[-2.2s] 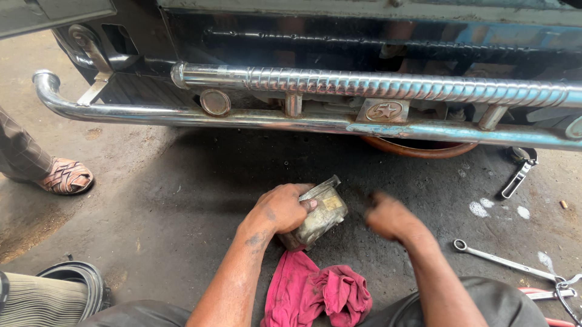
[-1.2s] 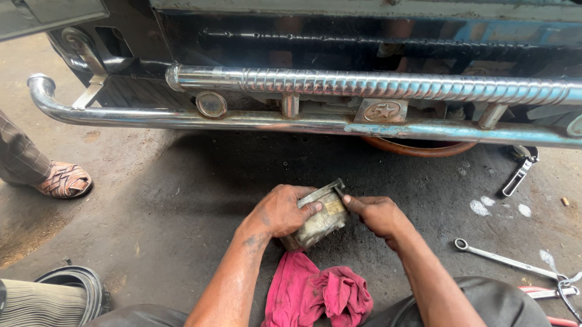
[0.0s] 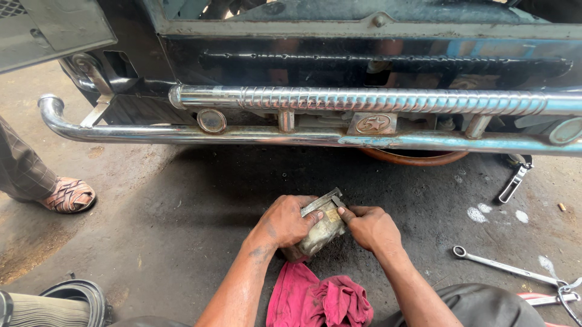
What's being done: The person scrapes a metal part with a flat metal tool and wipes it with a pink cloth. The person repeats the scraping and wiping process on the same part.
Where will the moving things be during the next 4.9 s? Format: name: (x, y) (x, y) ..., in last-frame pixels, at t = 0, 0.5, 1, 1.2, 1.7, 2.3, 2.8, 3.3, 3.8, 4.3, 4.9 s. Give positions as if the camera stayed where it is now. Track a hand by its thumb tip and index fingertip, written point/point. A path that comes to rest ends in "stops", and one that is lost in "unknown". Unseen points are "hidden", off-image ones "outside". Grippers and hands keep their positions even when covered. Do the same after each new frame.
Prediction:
grimy metal engine cover: (316, 228) (317, 228) (316, 226) (321, 223) (325, 233) (326, 230) (346, 235) (329, 230) (323, 232) (321, 230) (328, 231)
flat metal scraper blade: (340, 205) (340, 205) (339, 203) (361, 193) (360, 191) (372, 202) (377, 197) (369, 200) (360, 202) (361, 199) (381, 205)
left hand: (321, 214)/(323, 203) (321, 214)/(323, 203) (323, 215)/(323, 202) (320, 209)/(318, 199) (331, 219)/(331, 208) (328, 217)/(327, 205) (340, 221)/(338, 210) (332, 218)/(330, 207) (326, 216)/(323, 205) (324, 216)/(322, 205) (330, 219)/(329, 207)
right hand: (342, 210)/(350, 211) (342, 210)/(351, 210) (341, 206)/(351, 205) (357, 198)/(363, 199) (370, 197)/(361, 184) (360, 203)/(349, 188) (374, 197)/(367, 192) (362, 196)/(353, 185) (355, 205)/(345, 192) (357, 204)/(347, 189) (362, 195)/(357, 184)

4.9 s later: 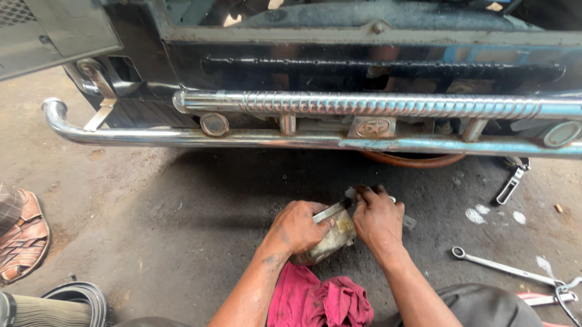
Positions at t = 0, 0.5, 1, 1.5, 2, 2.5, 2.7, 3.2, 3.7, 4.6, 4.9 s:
grimy metal engine cover: (329, 235) (327, 237) (329, 234) (327, 233) (327, 232) (326, 236) (323, 235) (320, 230) (318, 231) (313, 235) (309, 243)
flat metal scraper blade: (382, 209) (386, 212) (388, 214) (385, 212) (383, 216) (381, 220) (380, 223) (378, 222) (375, 220) (334, 195) (367, 188)
left hand: (331, 223)/(330, 211) (332, 221)/(331, 211) (331, 219)/(330, 209) (330, 218)/(330, 209) (330, 219)/(327, 209) (330, 220)/(329, 210) (328, 218)/(327, 208) (317, 206)/(318, 204) (308, 196)/(308, 219) (310, 202)/(305, 219) (318, 199)/(308, 227)
right hand: (362, 199)/(357, 188) (354, 202)/(352, 196) (354, 203)/(355, 198) (358, 200)/(356, 190) (356, 199)/(353, 193) (349, 203)/(350, 195) (346, 204)/(349, 194) (344, 207)/(346, 201) (333, 208)/(335, 202) (337, 200)/(336, 187) (366, 196)/(365, 181)

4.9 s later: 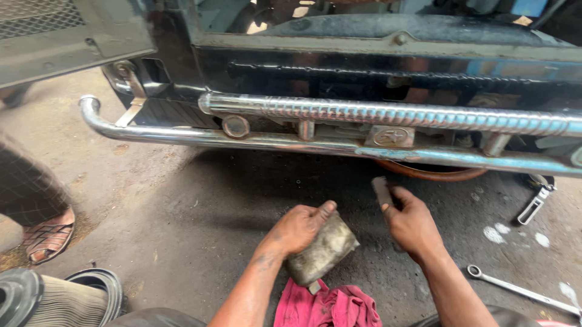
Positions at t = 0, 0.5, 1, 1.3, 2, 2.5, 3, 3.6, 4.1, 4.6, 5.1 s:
grimy metal engine cover: (322, 248) (304, 248) (305, 252) (304, 265) (312, 264) (314, 265) (311, 266) (313, 265) (311, 267) (315, 261) (316, 264)
flat metal scraper blade: (384, 196) (342, 214) (365, 214) (346, 236) (375, 208) (384, 205) (375, 211) (384, 207) (360, 213) (348, 215) (345, 215)
left hand: (333, 205)/(322, 232) (316, 190)/(295, 227) (323, 195)/(307, 228) (329, 204)/(312, 223) (324, 204)/(310, 226) (327, 206)/(315, 221) (324, 205)/(314, 221) (325, 207)/(313, 222) (326, 205)/(311, 222) (326, 203)/(313, 220) (326, 205)/(316, 221)
right hand: (382, 205)/(381, 190) (354, 220)/(346, 203) (358, 215)/(359, 207) (325, 239)/(335, 222) (374, 212)/(368, 203) (376, 208)/(377, 202) (359, 214)/(360, 205) (364, 210)/(363, 203) (356, 217)/(352, 209) (352, 215)/(353, 208) (357, 217)/(352, 210)

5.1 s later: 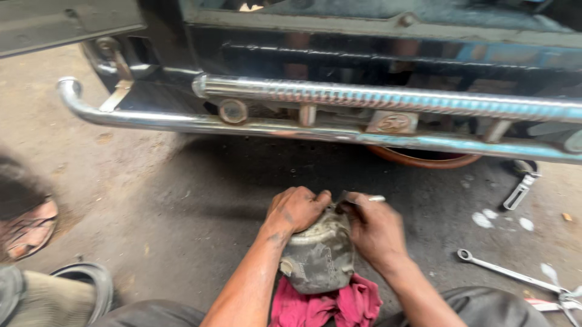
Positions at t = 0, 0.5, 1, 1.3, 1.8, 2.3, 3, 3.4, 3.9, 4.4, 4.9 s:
grimy metal engine cover: (318, 252) (326, 252) (324, 229) (319, 223) (309, 220) (329, 229) (308, 248) stops
flat metal scraper blade: (348, 203) (393, 197) (385, 189) (339, 195) (325, 196) (349, 186) (342, 211) (329, 210) (342, 204) (330, 209) (336, 198)
left hand: (329, 193)/(317, 209) (335, 192)/(320, 214) (328, 181)/(314, 203) (313, 173)/(304, 201) (306, 167)/(301, 193) (328, 181)/(315, 208) (311, 185)/(299, 213) (320, 192)/(307, 216) (314, 190)/(309, 212) stops
right hand: (360, 205)/(356, 198) (378, 194)/(391, 172) (391, 187)/(386, 180) (352, 214)/(351, 192) (336, 225)/(334, 192) (359, 202)/(361, 183) (363, 215)/(358, 209) (347, 214)/(346, 206) (357, 209)/(354, 204) (349, 211)/(346, 204) (353, 201)/(355, 195)

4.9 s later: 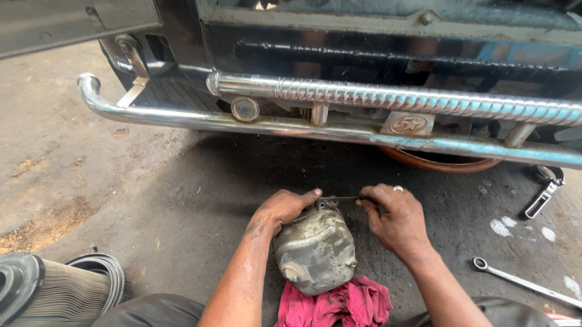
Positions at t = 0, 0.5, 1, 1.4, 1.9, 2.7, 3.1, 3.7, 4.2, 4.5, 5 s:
grimy metal engine cover: (315, 249) (311, 251) (313, 248) (312, 250) (314, 250) (313, 251) (316, 248) (318, 228) (318, 234) (318, 234) (315, 230)
flat metal scraper blade: (344, 198) (350, 200) (330, 207) (344, 204) (348, 202) (353, 200) (336, 197) (351, 207) (349, 211) (345, 203) (338, 190)
left hand: (320, 192)/(312, 211) (319, 193)/(315, 211) (320, 195)/(315, 211) (318, 194)/(317, 211) (320, 194)/(319, 211) (316, 194)/(313, 208) (320, 192)/(316, 209) (333, 192)/(312, 203) (332, 198)/(315, 210) (333, 205)/(316, 205) (335, 219)/(314, 203)
right hand: (361, 201)/(364, 195) (367, 202)/(368, 203) (355, 210)/(359, 211) (362, 207)/(361, 207) (362, 206)/(365, 205) (361, 208)/(369, 207) (345, 211)/(343, 189) (356, 218)/(357, 202) (357, 207)/(350, 200) (366, 211)/(355, 186) (361, 212)/(348, 190)

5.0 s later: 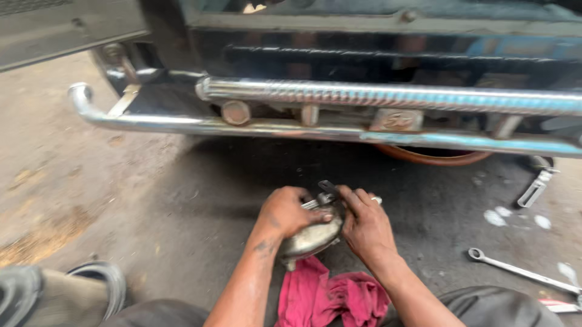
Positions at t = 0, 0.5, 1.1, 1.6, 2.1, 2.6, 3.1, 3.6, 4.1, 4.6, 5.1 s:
grimy metal engine cover: (313, 233) (328, 234) (320, 211) (321, 213) (332, 215) stops
flat metal scraper blade: (334, 193) (370, 196) (348, 209) (350, 229) (354, 208) (338, 214) (334, 222) (335, 222) (336, 205) (338, 220) (343, 200)
left hand: (332, 222)/(311, 206) (323, 204)/(324, 208) (309, 188)/(309, 186) (310, 190)/(315, 190) (324, 192)/(326, 196) (319, 189)/(326, 199) (317, 186)/(325, 197) (323, 196)/(324, 197) (316, 193)/(326, 209) (315, 189)/(325, 202) (317, 193)/(324, 204)
right hand: (358, 214)/(344, 192) (376, 200)/(378, 184) (346, 218)/(352, 199) (360, 225)/(343, 214) (358, 224)/(362, 201) (360, 235)/(343, 211) (356, 234)/(340, 216) (356, 238)/(340, 220) (351, 226)/(339, 207) (350, 227)/(345, 213) (352, 216)/(346, 203)

